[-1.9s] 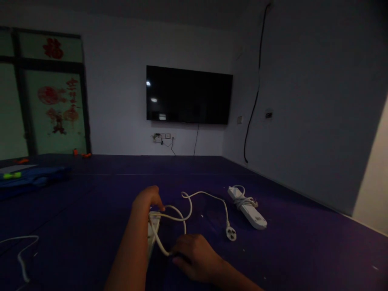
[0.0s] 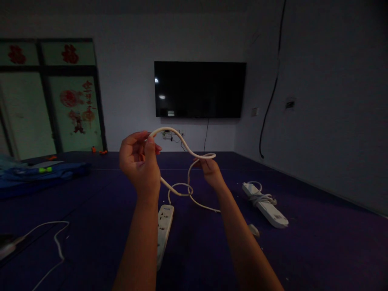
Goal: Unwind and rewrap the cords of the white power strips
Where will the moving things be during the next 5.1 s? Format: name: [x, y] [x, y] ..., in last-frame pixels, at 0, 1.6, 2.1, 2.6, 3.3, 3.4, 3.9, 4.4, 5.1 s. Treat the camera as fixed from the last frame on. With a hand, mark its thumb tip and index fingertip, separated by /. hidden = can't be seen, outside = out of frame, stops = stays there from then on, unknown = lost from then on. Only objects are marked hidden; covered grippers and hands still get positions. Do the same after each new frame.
white power strip with cream cord: [163, 230] [163, 231] [159, 235] [159, 234] [163, 224] [174, 221] [182, 225] [185, 225] [191, 223]
left hand: [153, 139]/[148, 135] [139, 146]/[140, 152] [94, 157]/[105, 158] [78, 178]/[93, 171] [57, 162]/[83, 159] [65, 160]/[88, 161] [72, 156]/[87, 151] [57, 159]/[75, 156] [36, 159]/[70, 169]
right hand: [200, 156]/[194, 163] [199, 213]/[188, 195] [196, 192]/[189, 188] [180, 176]/[176, 178] [198, 171]/[200, 180] [201, 171]/[204, 178] [201, 181]/[204, 186] [208, 184]/[205, 187] [210, 185]/[208, 187]

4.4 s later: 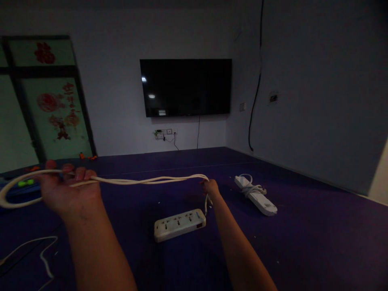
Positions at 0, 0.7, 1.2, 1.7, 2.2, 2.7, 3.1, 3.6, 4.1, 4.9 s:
white power strip with cream cord: [180, 224] [186, 222] [185, 219] [183, 216] [183, 215] [181, 213] [183, 213] [181, 217] [182, 221] [175, 222]
left hand: [31, 172]/[53, 166] [4, 173]/[48, 181] [82, 179]/[96, 177] [134, 159]/[134, 155] [156, 167]/[161, 167] [173, 183]/[171, 182] [177, 196]/[181, 196] [178, 186]/[172, 193] [170, 180]/[176, 183] [185, 175]/[186, 172]
right hand: [202, 180]/[200, 184] [204, 181]/[202, 183] [203, 170]/[201, 175] [197, 167]/[194, 172] [193, 163]/[191, 175] [193, 157]/[195, 147] [195, 157]/[188, 156] [182, 167]/[179, 180] unknown

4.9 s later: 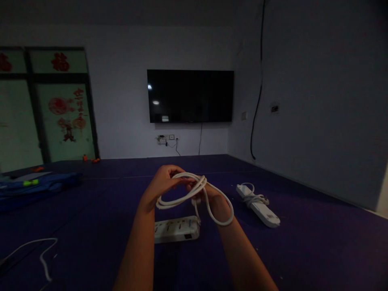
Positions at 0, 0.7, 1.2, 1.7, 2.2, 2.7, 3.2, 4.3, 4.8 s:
white power strip with cream cord: [176, 229] [178, 223] [177, 223] [175, 221] [175, 216] [172, 215] [171, 217] stops
left hand: [188, 181]/[188, 179] [186, 180]/[188, 180] [191, 183]/[188, 182] [185, 180]/[187, 183] [175, 179]/[178, 178] [176, 180]/[179, 181] [177, 183]/[181, 176] [182, 181]/[182, 178] unknown
right hand: [187, 184]/[185, 188] [202, 170]/[192, 168] [197, 173]/[192, 167] [193, 172]/[193, 172] [196, 163]/[206, 153] [194, 170]/[197, 150] [196, 173]/[199, 153] [200, 170]/[196, 169] [191, 175]/[184, 179]

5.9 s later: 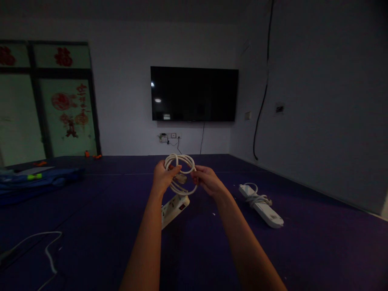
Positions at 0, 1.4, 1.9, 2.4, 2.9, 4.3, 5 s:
white power strip with cream cord: [172, 210] [179, 227] [177, 223] [178, 225] [178, 226] [187, 241] [186, 237]
left hand: [181, 167]/[172, 167] [191, 172]/[189, 176] [191, 164]/[192, 162] [201, 173]/[195, 177] [188, 165]/[186, 168] [214, 191]/[204, 190] [209, 186]/[200, 181]
right hand: [190, 174]/[189, 171] [202, 159]/[202, 168] [190, 168]/[191, 175] [191, 174]/[188, 179] [190, 169]/[197, 175] [228, 158]/[231, 172] [225, 143]/[223, 159]

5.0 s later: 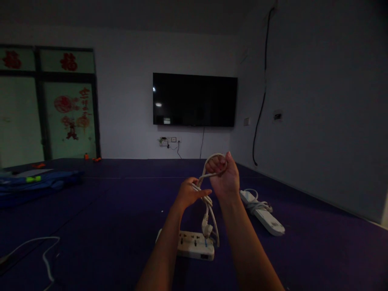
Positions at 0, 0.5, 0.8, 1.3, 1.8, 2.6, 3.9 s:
white power strip with cream cord: [187, 244] [191, 244] [190, 244] [185, 242] [181, 240] [180, 240] [179, 229]
left hand: [210, 192]/[201, 187] [218, 230]/[221, 215] [208, 209]/[205, 213] [186, 206]/[186, 210] [177, 205]/[177, 209] [176, 200]/[178, 206] [194, 203]/[191, 198]
right hand: [226, 150]/[225, 166] [248, 147]/[243, 158] [266, 151]/[263, 162] [274, 162]/[273, 174] [257, 180]/[260, 185] [215, 175]/[211, 181] [205, 168]/[206, 180]

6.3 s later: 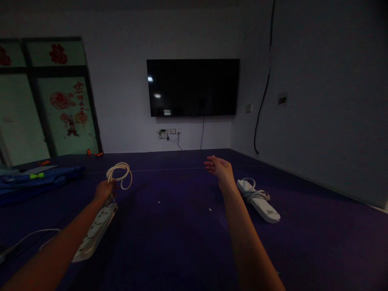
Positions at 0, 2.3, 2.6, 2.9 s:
white power strip with cream cord: [97, 230] [70, 238] stops
left hand: [117, 180]/[118, 185] [135, 139]/[132, 136] [127, 144]/[133, 143] [112, 141]/[125, 144]

